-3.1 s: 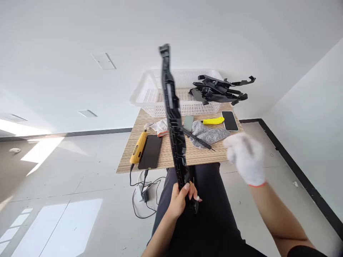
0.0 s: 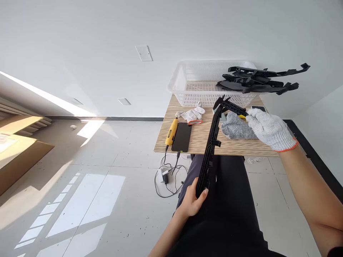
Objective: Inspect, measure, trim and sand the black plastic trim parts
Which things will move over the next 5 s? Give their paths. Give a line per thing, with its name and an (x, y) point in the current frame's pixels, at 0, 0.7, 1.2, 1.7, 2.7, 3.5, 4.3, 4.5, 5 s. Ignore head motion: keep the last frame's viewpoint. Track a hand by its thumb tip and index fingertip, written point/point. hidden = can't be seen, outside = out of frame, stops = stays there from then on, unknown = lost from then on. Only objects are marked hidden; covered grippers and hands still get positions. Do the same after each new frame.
long black plastic trim part: (211, 148) (209, 149) (219, 152) (218, 152) (217, 155) (217, 138) (218, 141) (214, 141) (206, 156)
black caliper: (237, 109) (209, 139) (220, 133) (221, 133) (216, 139) hidden hidden hidden (213, 111)
yellow rotary tool: (172, 132) (172, 132) (173, 128) (166, 126) stops
left hand: (207, 189)/(206, 185) (214, 176)/(213, 176) (174, 133)/(168, 124) (190, 132)/(181, 120) (187, 155)/(179, 142) (216, 178)/(214, 156) (211, 176)/(214, 159) (209, 175)/(212, 160) (208, 189)/(206, 169)
right hand: (248, 118)/(244, 113) (205, 154)/(210, 158) (212, 149)/(221, 157) (212, 151)/(221, 158) (210, 155)/(217, 162) unknown

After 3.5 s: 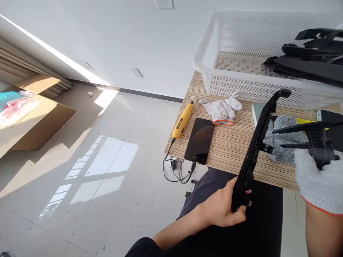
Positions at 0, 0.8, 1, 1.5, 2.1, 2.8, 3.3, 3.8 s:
long black plastic trim part: (254, 153) (251, 154) (245, 154) (232, 175) (234, 176) (234, 176) (235, 173) (231, 171)
black caliper: hidden hidden hidden (264, 114) (267, 120) (276, 121) (282, 120) hidden
left hand: (243, 213)/(244, 179) (239, 216)/(243, 181) (236, 210)/(240, 184) (229, 223)/(229, 193) (231, 220)/(230, 194) (230, 218)/(229, 194) (230, 218)/(228, 192) (229, 218)/(225, 195)

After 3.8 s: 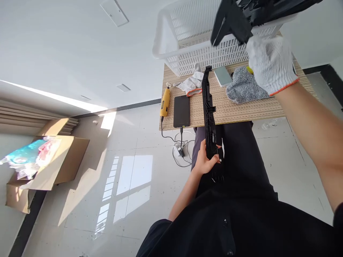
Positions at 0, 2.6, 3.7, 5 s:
long black plastic trim part: (210, 123) (217, 134) (214, 135) (218, 133)
black caliper: hidden (208, 110) (225, 104) (234, 85)

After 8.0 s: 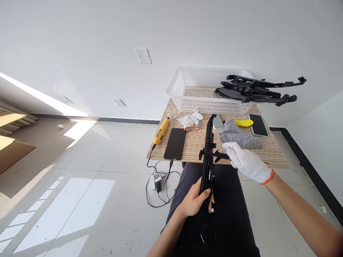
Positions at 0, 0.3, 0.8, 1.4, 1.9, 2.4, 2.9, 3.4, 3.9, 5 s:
long black plastic trim part: (207, 171) (207, 172) (208, 171) (208, 171) (204, 165) (204, 149) (207, 149) stops
black caliper: (219, 156) (220, 159) (221, 158) (241, 144) (208, 170) (207, 138) (228, 143) (221, 145) stops
left hand: (210, 188)/(213, 183) (210, 189)/(212, 184) (211, 189)/(211, 190) (210, 189)/(212, 185) (211, 191)/(211, 191) (207, 186)/(209, 183) stops
right hand: (230, 153)/(224, 151) (224, 160)/(223, 151) (232, 161)/(227, 151) (234, 148)/(236, 144) (205, 172)/(208, 156) (209, 144)/(213, 132) (233, 146)/(234, 143) (233, 148)/(229, 144) unknown

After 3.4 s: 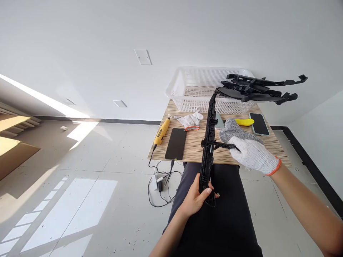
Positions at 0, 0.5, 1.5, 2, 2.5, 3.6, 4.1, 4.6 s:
black caliper: (222, 145) (222, 145) (222, 144) (223, 149) (220, 165) (216, 169) (216, 168) hidden
left hand: (211, 187)/(209, 185) (211, 187)/(209, 185) (212, 187)/(210, 183) (217, 224)/(210, 174) (218, 213)/(210, 176) (216, 205)/(210, 186) (215, 200)/(210, 182) (213, 198)/(210, 184)

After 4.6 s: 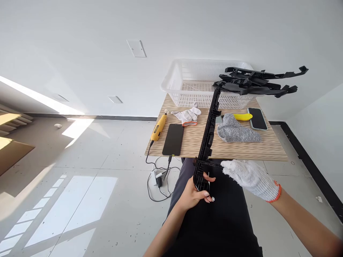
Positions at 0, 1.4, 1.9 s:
left hand: (210, 192)/(208, 179) (213, 194)/(208, 168) (214, 195)/(208, 171)

